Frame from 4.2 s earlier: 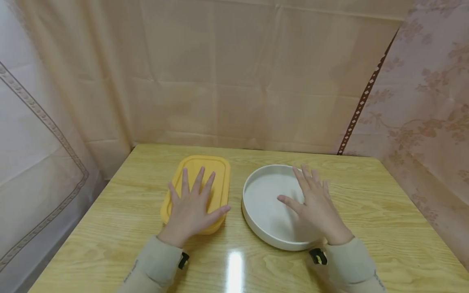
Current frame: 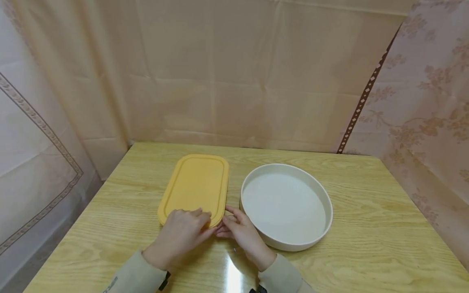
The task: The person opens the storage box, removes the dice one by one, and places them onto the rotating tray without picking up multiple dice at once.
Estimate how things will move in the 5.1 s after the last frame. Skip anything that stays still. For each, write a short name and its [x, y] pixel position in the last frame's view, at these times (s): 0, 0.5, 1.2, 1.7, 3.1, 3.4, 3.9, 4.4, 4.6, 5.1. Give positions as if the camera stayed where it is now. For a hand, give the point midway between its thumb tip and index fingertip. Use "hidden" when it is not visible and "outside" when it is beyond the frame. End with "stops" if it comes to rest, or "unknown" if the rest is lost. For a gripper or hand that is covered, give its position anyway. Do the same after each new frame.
yellow plastic box lid: [196, 189] [196, 186] [196, 178] [187, 175] [142, 183] [140, 188] [138, 192] [139, 194] [139, 196] [140, 199]
left hand: [212, 226] [214, 219] [206, 205] [186, 199] [113, 200] [109, 202] [105, 206] [103, 215] [105, 216] [109, 220]

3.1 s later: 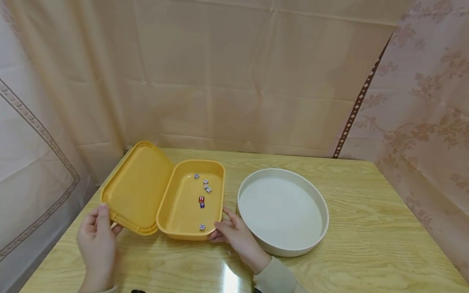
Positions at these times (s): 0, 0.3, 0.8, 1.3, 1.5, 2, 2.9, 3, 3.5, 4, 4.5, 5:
yellow plastic box lid: [138, 188] [136, 193] [134, 197] [134, 200] [135, 201] [136, 204] stops
left hand: [108, 206] [103, 207] [100, 212] [97, 221] [99, 222] [103, 227] [105, 234] [105, 234] [106, 233] [103, 226] [114, 215] [131, 198]
right hand: [219, 214] [219, 214] [219, 214] [219, 214] [219, 214] [219, 214] [220, 214] [220, 214] [219, 214] [220, 215] [223, 213] [238, 205]

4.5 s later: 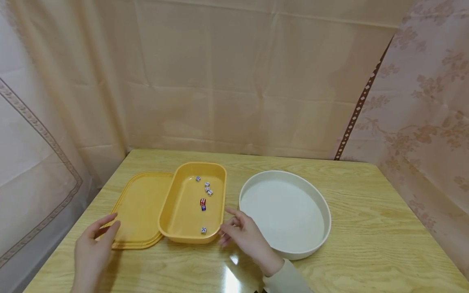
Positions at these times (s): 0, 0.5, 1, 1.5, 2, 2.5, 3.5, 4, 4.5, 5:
left hand: [117, 218] [132, 202] [152, 183] [173, 168] [187, 162] [192, 160] [200, 172] [201, 179] stops
right hand: [224, 216] [239, 208] [270, 192] [298, 188] [313, 191] [329, 197] [327, 211] [324, 214] [323, 219] [323, 222]

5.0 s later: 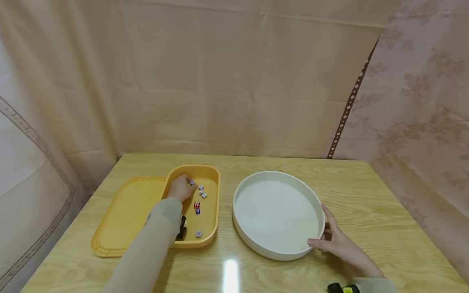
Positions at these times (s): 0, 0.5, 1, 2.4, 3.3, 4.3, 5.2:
small white die: [192, 182] [191, 182] [194, 179] [234, 161] [259, 170] [276, 179] [273, 191]
left hand: [195, 185] [194, 185] [196, 180] [236, 163] [263, 172] [279, 181] [276, 195]

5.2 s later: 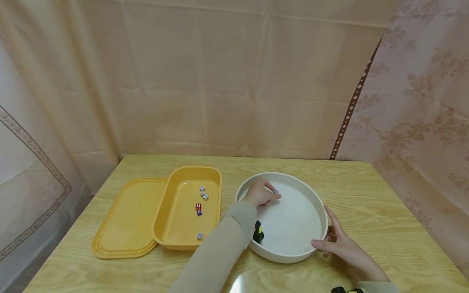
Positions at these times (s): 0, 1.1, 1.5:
left hand: [278, 195] [281, 187] [286, 172]

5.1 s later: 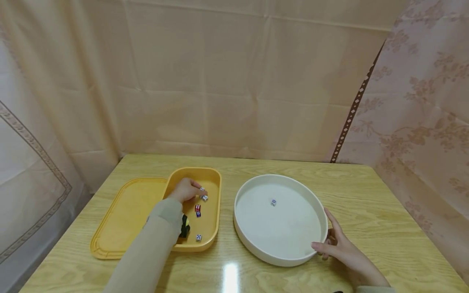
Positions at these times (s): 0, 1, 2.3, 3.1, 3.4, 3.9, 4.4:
small white die: [201, 188] [202, 188] [206, 177] [216, 164] [224, 159] [240, 155] [257, 163]
left hand: [205, 192] [205, 191] [209, 180] [221, 165] [228, 161] [245, 157] [262, 166]

